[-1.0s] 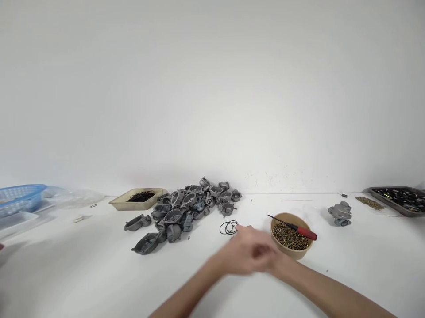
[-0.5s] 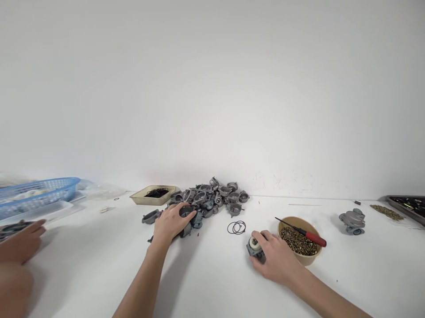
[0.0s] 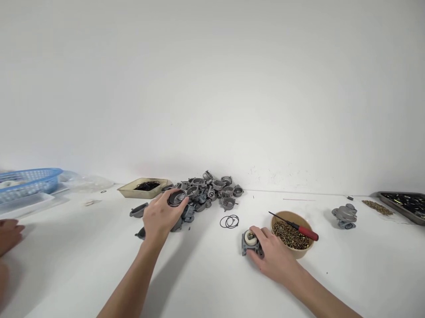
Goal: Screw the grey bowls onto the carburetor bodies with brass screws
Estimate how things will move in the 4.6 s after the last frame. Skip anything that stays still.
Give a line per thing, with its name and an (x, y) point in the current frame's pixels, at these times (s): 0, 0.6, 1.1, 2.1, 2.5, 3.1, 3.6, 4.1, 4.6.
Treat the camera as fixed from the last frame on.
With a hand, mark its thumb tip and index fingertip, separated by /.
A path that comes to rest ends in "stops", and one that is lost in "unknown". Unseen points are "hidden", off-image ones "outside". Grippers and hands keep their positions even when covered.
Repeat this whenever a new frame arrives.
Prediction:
grey carburetor body with white float: (251, 244) (248, 245) (249, 244) (252, 246) (251, 246) (247, 247) (253, 250) (258, 253) (257, 253)
grey metal carburetor bowl: (177, 198) (239, 217) (240, 218) (257, 221) (257, 222) (250, 235) (251, 236) (256, 243) (256, 241)
red-handled screwdriver: (297, 227) (297, 227) (297, 227) (297, 227) (297, 227) (297, 227) (293, 223) (300, 211) (309, 218)
left hand: (186, 195)/(180, 191) (240, 223)/(236, 208) (241, 228)/(228, 217) (247, 236)/(251, 230) (243, 235)/(246, 230) (245, 251)/(247, 213) (246, 254)/(251, 221) (254, 263)/(257, 234) (246, 254)/(258, 234)
right hand: (251, 250)/(249, 231) (261, 252)/(248, 227) (255, 249)/(249, 233) (253, 231)/(257, 216) (257, 233)/(258, 218) (250, 246)/(248, 224) (292, 226)/(291, 223) (306, 216)/(306, 212) (317, 216)/(314, 213)

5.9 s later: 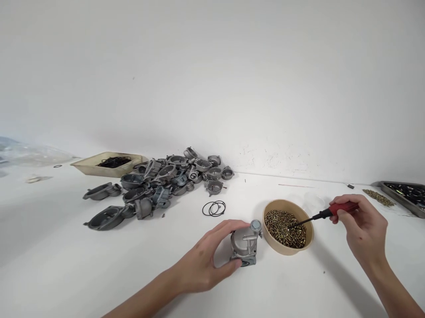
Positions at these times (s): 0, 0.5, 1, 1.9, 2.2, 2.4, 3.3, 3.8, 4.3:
red-handled screwdriver: (325, 213) (329, 213) (331, 209) (325, 211) (322, 213) (320, 212) (318, 207) (314, 208) (307, 211)
small brass screw: hidden hidden hidden (257, 209) (234, 219) (235, 227) (235, 231) stops
left hand: (235, 259)/(245, 225) (245, 240)/(253, 221) (289, 233)/(284, 220) (256, 210)/(258, 211) (231, 222)/(234, 220) (235, 229)/(239, 224) (234, 232)/(239, 231) stops
right hand: (337, 210)/(336, 205) (341, 209)/(341, 204) (341, 205)/(341, 200) (332, 203)/(333, 194) (325, 200)/(327, 190) (326, 200)/(330, 190) (326, 202)/(333, 190) (321, 206)/(328, 195) (313, 208)/(318, 198)

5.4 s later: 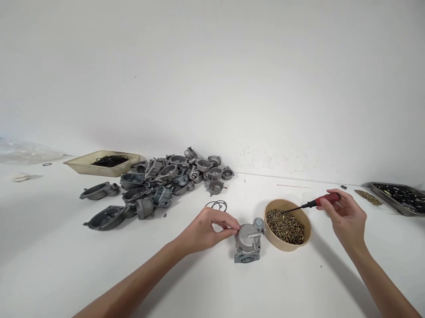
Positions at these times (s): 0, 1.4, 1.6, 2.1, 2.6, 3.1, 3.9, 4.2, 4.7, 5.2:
left hand: (236, 229)/(241, 233) (237, 231)/(240, 234) (237, 230)/(240, 234) (236, 229)/(239, 235) (236, 230)/(239, 235) (236, 229)/(240, 232) (248, 256)/(252, 222) stops
right hand: (321, 198)/(327, 192) (317, 199)/(322, 194) (317, 199)/(322, 194) (314, 201)/(321, 196) (315, 200)/(320, 195) (314, 201)/(318, 194) (327, 195)/(333, 191) (326, 197)/(331, 192) (312, 203)/(318, 196) (323, 198)/(329, 192)

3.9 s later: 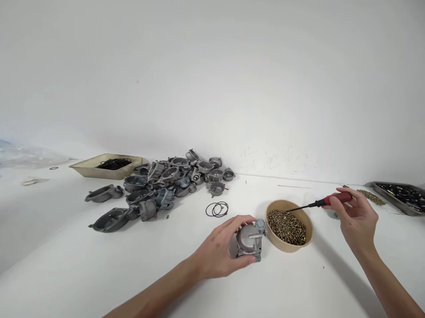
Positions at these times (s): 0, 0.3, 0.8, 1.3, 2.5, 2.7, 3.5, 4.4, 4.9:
red-handled screwdriver: (320, 203) (320, 205) (309, 209) (316, 204) (312, 222) (312, 222) (313, 223) (312, 223) (307, 222)
left hand: (251, 258)/(254, 223) (251, 256)/(255, 225) (252, 258)/(255, 224) (253, 256)/(254, 225) (259, 256)/(258, 224) (259, 256)/(258, 225) (260, 256)/(258, 225) (260, 256)/(258, 225) (253, 253)/(259, 228)
right hand: (329, 195)/(336, 191) (328, 197)/(334, 191) (315, 203)/(320, 196) (325, 198)/(331, 192) (325, 214)/(328, 204) (325, 213)/(328, 203) (325, 213)/(329, 204) (325, 214)/(327, 205) (319, 214)/(322, 204)

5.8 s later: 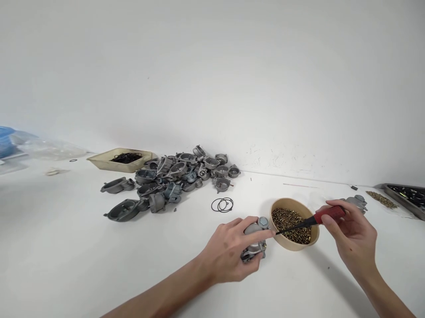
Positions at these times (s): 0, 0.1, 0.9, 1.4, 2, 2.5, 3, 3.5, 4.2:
red-handled screwdriver: (311, 221) (310, 221) (328, 213) (280, 219) (282, 209) (279, 210) (281, 210) (283, 211) (277, 219)
left hand: (255, 252)/(274, 234) (255, 251)/(272, 240) (261, 250)/(269, 239) (258, 250)/(268, 238) (261, 250)/(267, 239) (261, 250)/(267, 241) (261, 251)/(267, 240) (260, 250)/(269, 240) (270, 254)/(269, 233)
right hand: (323, 214)/(326, 204) (323, 213)/(326, 204) (339, 201)/(343, 185) (277, 211)/(273, 201) (278, 197)/(277, 186) (276, 197)/(272, 185) (284, 196)/(271, 179) (289, 199)/(271, 182) (275, 222)/(256, 199)

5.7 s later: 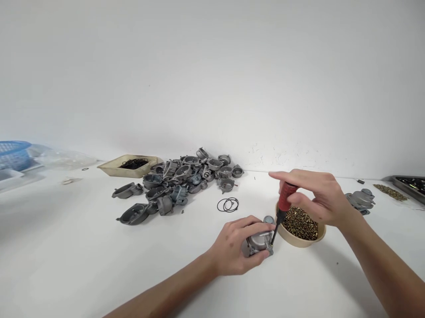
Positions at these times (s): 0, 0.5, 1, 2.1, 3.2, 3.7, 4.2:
red-handled screwdriver: (282, 213) (276, 219) (279, 215) (279, 216) (288, 207) (268, 214) (264, 213)
left hand: (268, 250)/(274, 229) (267, 250)/(273, 229) (265, 249)/(273, 229) (269, 252)/(273, 229) (263, 259)/(269, 218) (270, 260)/(270, 217) (271, 257)/(268, 220)
right hand: (288, 202)/(269, 179) (283, 206)/(264, 188) (285, 205)/(265, 185) (285, 213)/(273, 198) (291, 200)/(296, 167) (272, 211)/(268, 182) (271, 206)/(259, 172)

